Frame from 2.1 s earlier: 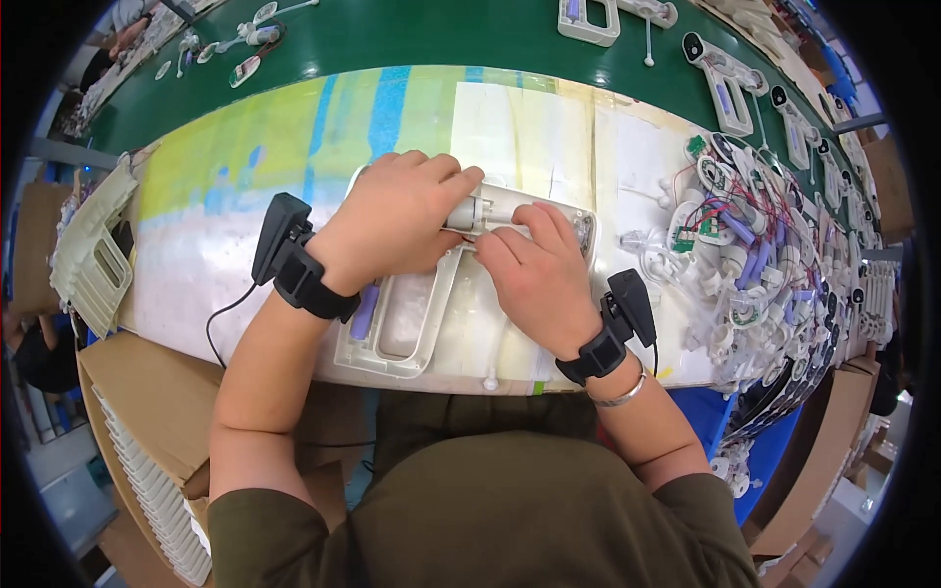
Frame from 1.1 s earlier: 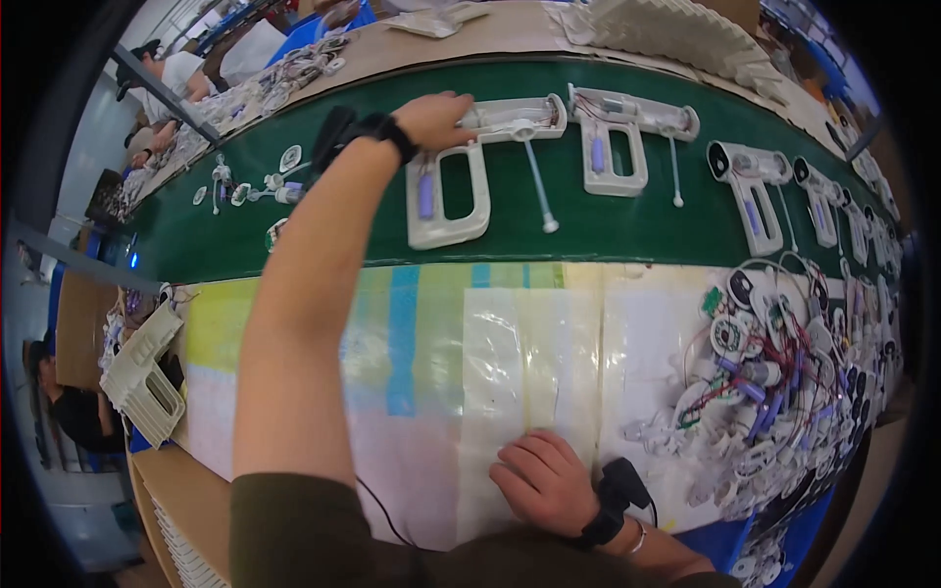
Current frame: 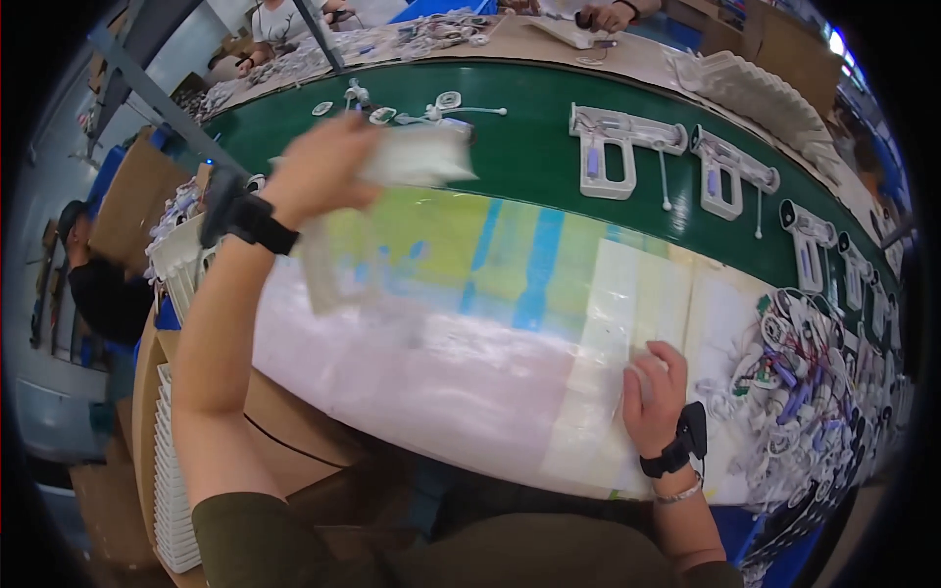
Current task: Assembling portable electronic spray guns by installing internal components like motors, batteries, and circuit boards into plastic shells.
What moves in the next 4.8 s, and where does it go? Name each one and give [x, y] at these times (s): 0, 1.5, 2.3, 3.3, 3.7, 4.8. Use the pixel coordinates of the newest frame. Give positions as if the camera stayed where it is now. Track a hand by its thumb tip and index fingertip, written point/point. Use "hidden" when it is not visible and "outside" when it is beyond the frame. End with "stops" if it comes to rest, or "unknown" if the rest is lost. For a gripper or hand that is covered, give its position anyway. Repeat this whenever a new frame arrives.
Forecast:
white plastic spray gun shell: [385, 184] [580, 415] [580, 415] [580, 415] [553, 404] [585, 353]
wired circuit board, motor and battery assembly: [434, 112] [693, 116] [679, 381] [537, 340] [537, 343] [578, 358]
right hand: [631, 376]/[637, 362] [638, 406]/[702, 352] [638, 492]/[646, 425] [564, 355]/[585, 329] [559, 358]/[580, 340] [505, 390]/[522, 354]

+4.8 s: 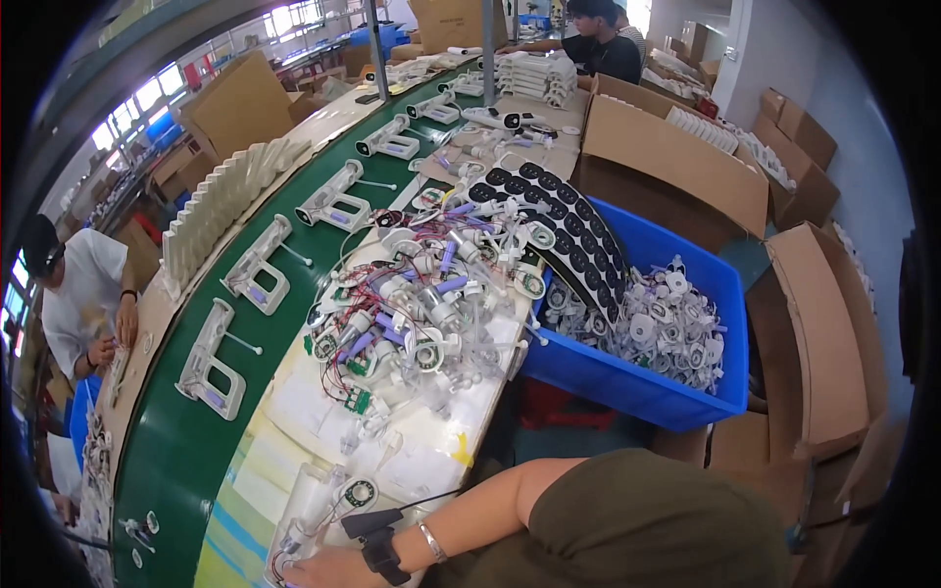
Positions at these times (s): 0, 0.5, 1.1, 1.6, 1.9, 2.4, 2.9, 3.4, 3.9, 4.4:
white plastic spray gun shell: [312, 522] [312, 522] [312, 522] [346, 571] [347, 558] [352, 579] [358, 576] [305, 558] [310, 573] [310, 573]
wired circuit board, motor and battery assembly: [316, 529] [289, 568] outside [297, 580] [291, 563] [292, 580] [294, 578] [290, 537] [315, 514] [333, 530]
left hand: outside outside outside outside outside/[327, 584] outside outside/[323, 587] outside/[276, 580] [318, 489]/[310, 473] [319, 485]/[314, 473]
right hand: outside/[296, 574] outside/[278, 580] [309, 585]/[307, 581] [316, 566]/[320, 565] [318, 562]/[320, 557] [314, 581]/[316, 579] [322, 580]/[323, 575] [359, 492]/[320, 468] [369, 494]/[338, 458] [379, 563]/[361, 567]

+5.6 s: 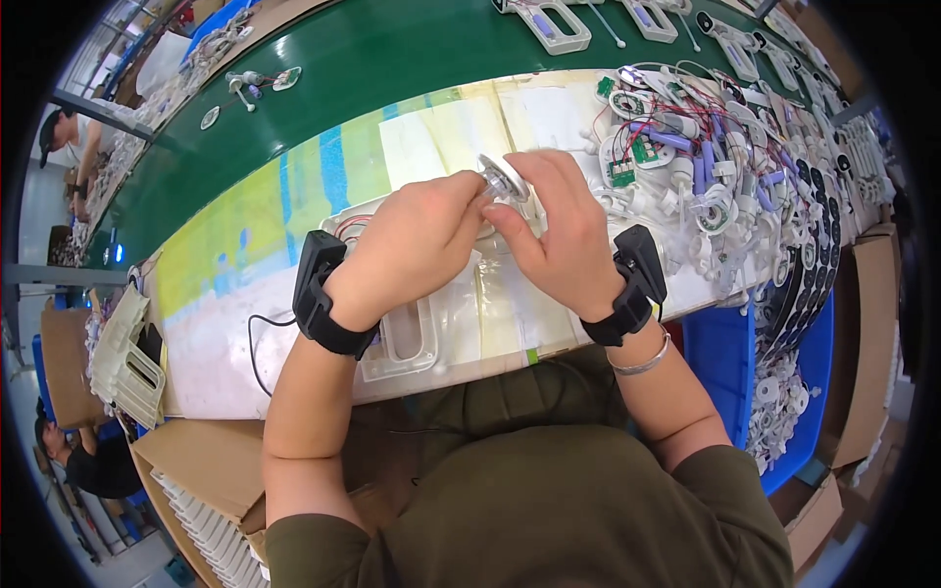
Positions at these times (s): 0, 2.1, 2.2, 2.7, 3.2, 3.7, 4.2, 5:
white plastic spray gun shell: [404, 294] [404, 294] [404, 294] [404, 294] [404, 294] [404, 294] [415, 282] [429, 220]
wired circuit board, motor and battery assembly: [478, 198] [464, 227] [463, 227] [438, 228] [399, 232] [399, 227] [426, 227] [445, 196]
left hand: [485, 211]/[472, 211] [463, 224]/[462, 218] [461, 225]/[463, 219] [420, 233]/[438, 207] [383, 247]/[385, 211] [390, 256]/[386, 245] [432, 245]/[432, 188] [420, 217]/[425, 162]
right hand: [495, 198]/[517, 175] [514, 235]/[495, 222] [510, 240]/[492, 226] [510, 265]/[485, 248] [441, 233]/[420, 206] [438, 228]/[430, 197] [470, 255]/[468, 246] [486, 261]/[473, 243]

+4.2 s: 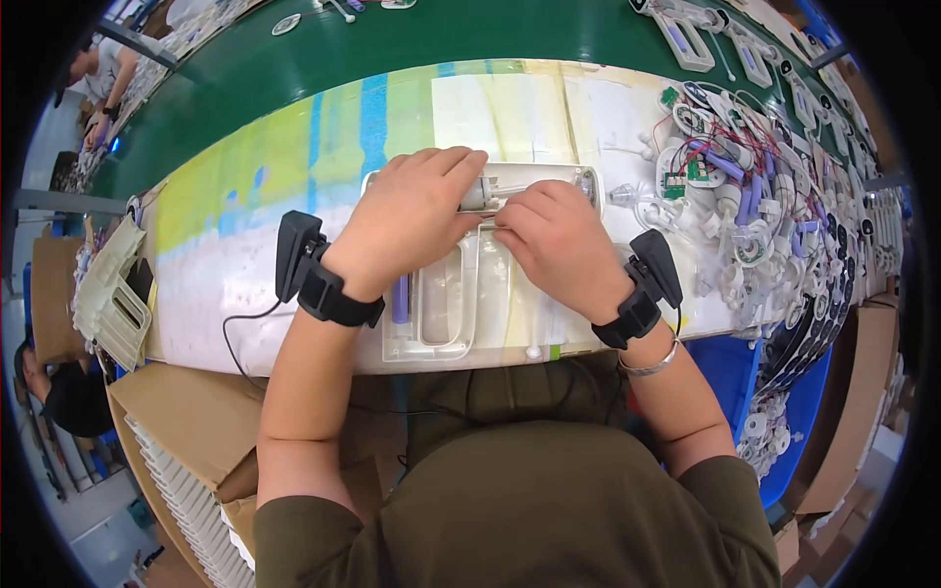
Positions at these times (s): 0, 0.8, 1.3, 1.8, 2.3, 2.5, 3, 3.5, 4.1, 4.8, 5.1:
white plastic spray gun shell: [448, 253] [477, 182] outside [308, 63] [306, 17] [261, 29] stops
wired circuit board, motor and battery assembly: [473, 196] [488, 167] outside [319, 37] outside [268, 15] stops
wired circuit board, motor and battery assembly: [341, 7] [341, 7] [341, 7] [341, 7] [341, 7] outside outside outside [600, 238] [600, 243] [609, 249]
white plastic spray gun shell: hidden hidden hidden hidden hidden hidden hidden hidden [96, 323] [127, 272] [237, 174]
left hand: [466, 216]/[477, 156] [456, 184]/[473, 127] [521, 15]/outside [302, 62]/[313, 37] [324, 4]/outside [443, 2]/outside outside outside [160, 100]/[143, 96] [107, 249]/[109, 243] [219, 146]/[224, 119]
right hand: [505, 234]/[507, 224] [524, 244]/[516, 222] [518, 259]/[507, 236] [521, 266]/[506, 243] [521, 268]/[506, 241] [517, 255]/[507, 235] [540, 259]/[532, 246] [575, 226]/[599, 189] [640, 165]/[622, 166] [638, 168]/[623, 175] [660, 182]/[641, 183]

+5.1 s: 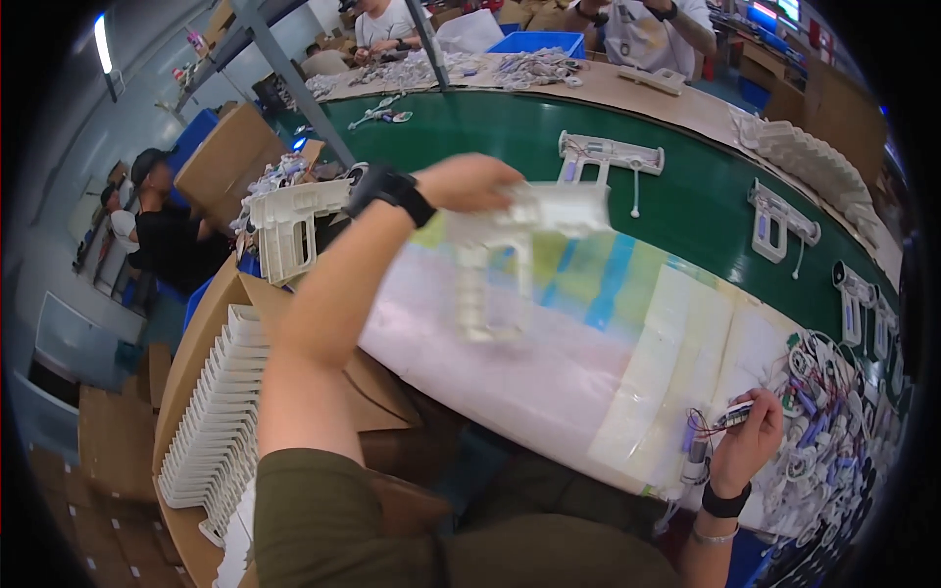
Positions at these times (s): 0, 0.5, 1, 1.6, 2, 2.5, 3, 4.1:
wired circuit board, motor and battery assembly: [709, 437] [817, 437] [768, 394] [677, 333] [610, 283] [608, 278] [608, 291] [595, 285]
white plastic spray gun shell: [512, 238] [591, 319] stops
left hand: [504, 204]/[512, 186] [719, 367]/[739, 322] [726, 319]/[723, 302] [589, 249]/[594, 250] [548, 255]/[535, 236] [555, 265]/[543, 241] [578, 277]/[577, 247] [577, 290]/[579, 247]
right hand: [763, 399]/[752, 397] [763, 349]/[765, 339] [676, 392]/[691, 363] [634, 363]/[640, 333] [605, 298]/[614, 286] [605, 304]/[614, 287] [635, 308]/[638, 281] [641, 303]/[643, 278]

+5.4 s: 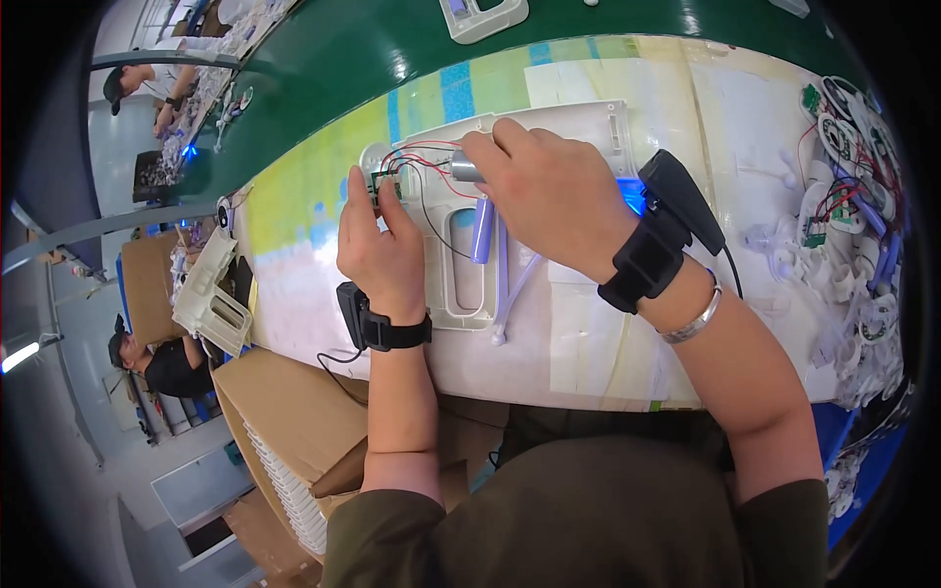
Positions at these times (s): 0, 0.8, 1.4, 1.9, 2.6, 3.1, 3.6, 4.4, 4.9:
wired circuit board, motor and battery assembly: [453, 176] [445, 178] [448, 180] [443, 185] [439, 185] [442, 183] [439, 185] [461, 175] [470, 166]
left hand: [385, 187]/[361, 168] [386, 194]/[358, 177] [388, 195]/[367, 172] [386, 197]/[362, 174] [382, 199]/[355, 177] [386, 199]/[359, 178] [385, 199]/[360, 172] [397, 190]/[376, 168] [507, 227]/[483, 190]
right hand: [494, 184]/[486, 153] [505, 184]/[486, 160] [504, 182]/[487, 159] [500, 184]/[484, 161] [497, 189]/[486, 168] [499, 187]/[484, 162] [497, 189]/[485, 166] [501, 195]/[486, 158] [535, 240]/[537, 224]

